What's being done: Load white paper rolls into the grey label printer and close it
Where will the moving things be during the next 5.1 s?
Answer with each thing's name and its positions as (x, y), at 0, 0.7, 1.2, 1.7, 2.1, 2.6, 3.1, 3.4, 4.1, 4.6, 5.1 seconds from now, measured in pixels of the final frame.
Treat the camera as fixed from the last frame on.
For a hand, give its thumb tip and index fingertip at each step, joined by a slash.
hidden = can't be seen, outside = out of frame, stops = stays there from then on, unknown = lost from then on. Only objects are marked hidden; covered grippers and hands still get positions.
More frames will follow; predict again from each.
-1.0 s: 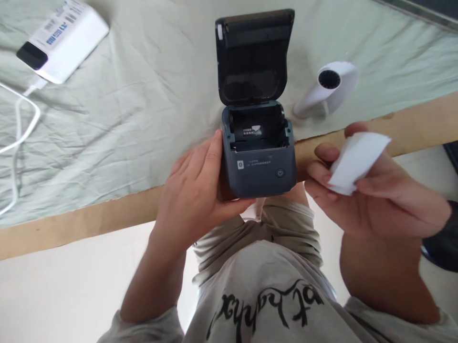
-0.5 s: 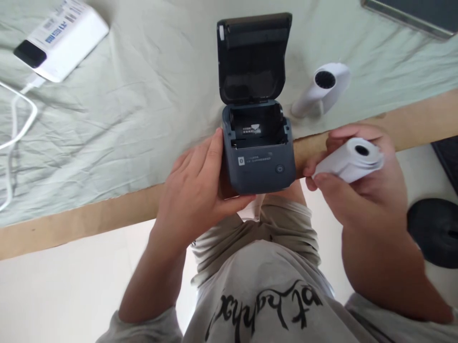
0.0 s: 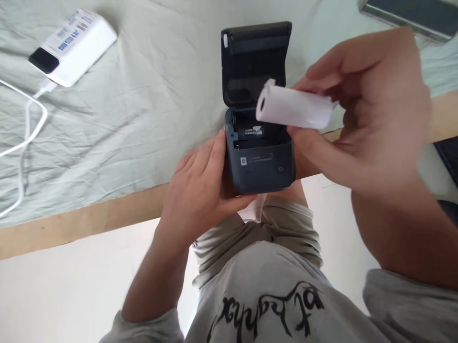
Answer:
white paper roll with narrow core: (295, 107) (260, 130) (263, 140) (270, 161) (265, 160) (265, 160) (265, 160) (265, 160) (262, 130) (412, 63) (384, 73)
left hand: (247, 191)/(234, 130) (253, 190)/(235, 122) (247, 186)/(262, 155) (243, 187)/(264, 168) (252, 188)/(245, 129) (255, 195)/(231, 132) (254, 196)/(234, 132) (254, 197)/(235, 133) (249, 192)/(235, 142) (250, 194)/(239, 146) (246, 192)/(235, 145)
right hand: (288, 130)/(297, 82) (262, 122)/(267, 133) (276, 153)/(276, 126) unknown

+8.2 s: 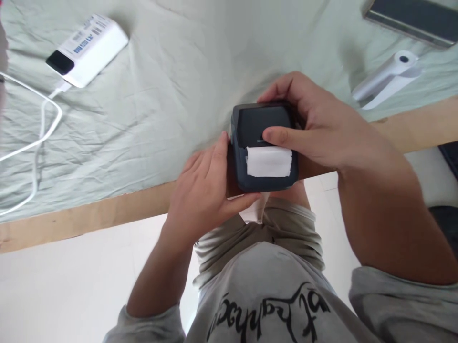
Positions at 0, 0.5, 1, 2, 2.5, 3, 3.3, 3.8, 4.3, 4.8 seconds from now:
white paper roll with wide black core: (269, 161) (269, 161) (269, 161) (269, 161) (269, 161) (269, 161) (264, 134) (360, 92) (377, 99) (350, 110)
left hand: (258, 189)/(238, 133) (244, 188)/(247, 137) (243, 189)/(248, 140) (255, 192)/(236, 133) (253, 188)/(243, 138) (253, 190)/(234, 127) (244, 184)/(253, 137) (248, 186)/(254, 139) (249, 179)/(255, 141) (254, 183)/(259, 138)
right hand: (263, 135)/(254, 109) (315, 80)/(289, 97) (245, 112)/(316, 121) (275, 143)/(316, 150) (271, 145)/(304, 151) (275, 102)/(304, 103) (269, 133)/(263, 125) (331, 112)/(326, 100) (358, 98)/(351, 91) (315, 121)/(335, 102)

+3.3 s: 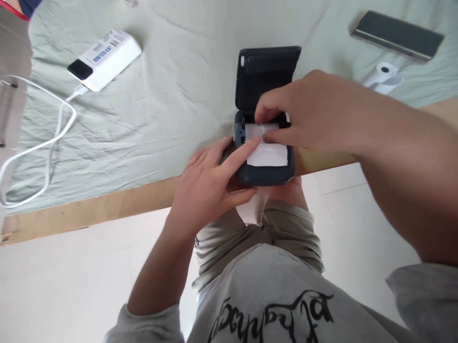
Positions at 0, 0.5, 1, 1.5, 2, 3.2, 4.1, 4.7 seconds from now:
white paper roll with narrow core: (379, 76) (379, 76) (379, 76) (379, 76) (379, 76) hidden (320, 96) (320, 96)
white paper roll with wide black core: (263, 134) (344, 96) (364, 104) (339, 112) (321, 111) stops
left hand: (243, 183)/(252, 137) (247, 184)/(253, 139) (248, 178)/(254, 141) (253, 182)/(258, 139) (259, 183)/(261, 138) (253, 179)/(257, 137) stops
right hand: (267, 134)/(262, 127) (321, 113)/(317, 104) (347, 103)/(341, 97) (308, 122)/(326, 106) (364, 89)/(400, 57) unknown

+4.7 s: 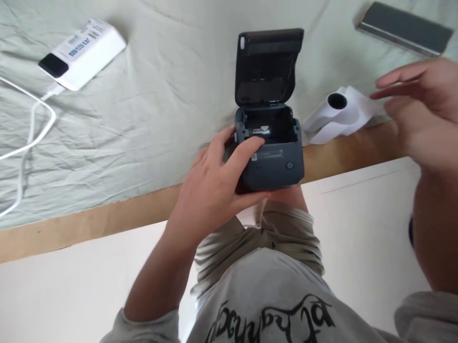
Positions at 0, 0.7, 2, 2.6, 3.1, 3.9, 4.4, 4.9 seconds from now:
white paper roll with narrow core: (362, 105) (405, 100) (339, 94) (280, 96) (266, 123) (266, 124) (270, 140) (276, 161)
left hand: (256, 187)/(259, 143) (257, 187)/(261, 141) (270, 187)/(245, 106) (269, 195)/(239, 123) (269, 195)/(242, 123) (278, 188)/(255, 113) (261, 190)/(261, 158) (260, 186)/(260, 163)
right hand: (364, 107)/(359, 90) (376, 91)/(396, 81) (324, 117)/(326, 87) (268, 105)/(269, 99) (279, 109)/(263, 103) (270, 120)/(267, 118) (290, 117)/(275, 113) (311, 136)/(312, 58)

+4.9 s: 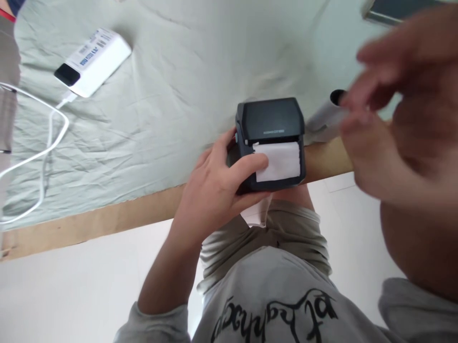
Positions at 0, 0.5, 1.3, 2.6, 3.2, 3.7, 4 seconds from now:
white paper roll with narrow core: (277, 160) (280, 157) (280, 157) (280, 157) (273, 123) (274, 128) (270, 128)
left hand: (263, 185)/(262, 162) (269, 189)/(257, 132) (264, 187)/(243, 131) (260, 188)/(239, 128) (261, 190)/(240, 131) stops
right hand: (310, 136)/(309, 56) (304, 163)/(268, 124) (294, 175)/(290, 111) (299, 111)/(291, 95) (284, 103)/(277, 87) (267, 87)/(268, 108) (265, 128)/(268, 117)

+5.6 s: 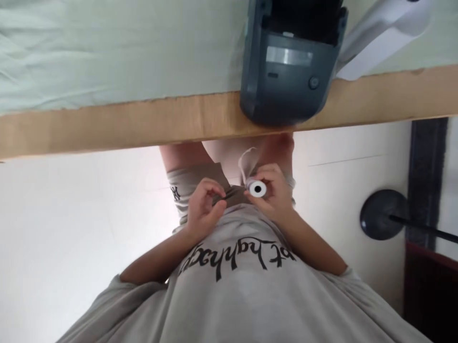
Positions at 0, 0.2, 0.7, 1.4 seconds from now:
white paper roll with narrow core: (257, 188) (251, 191) (247, 201) (246, 198)
left hand: (223, 202)/(222, 193) (243, 206)/(245, 189) (245, 200)/(248, 194) (238, 193)/(244, 189)
right hand: (242, 195)/(243, 173) (237, 199)/(238, 181) (246, 195)/(242, 179) (253, 203)/(248, 186)

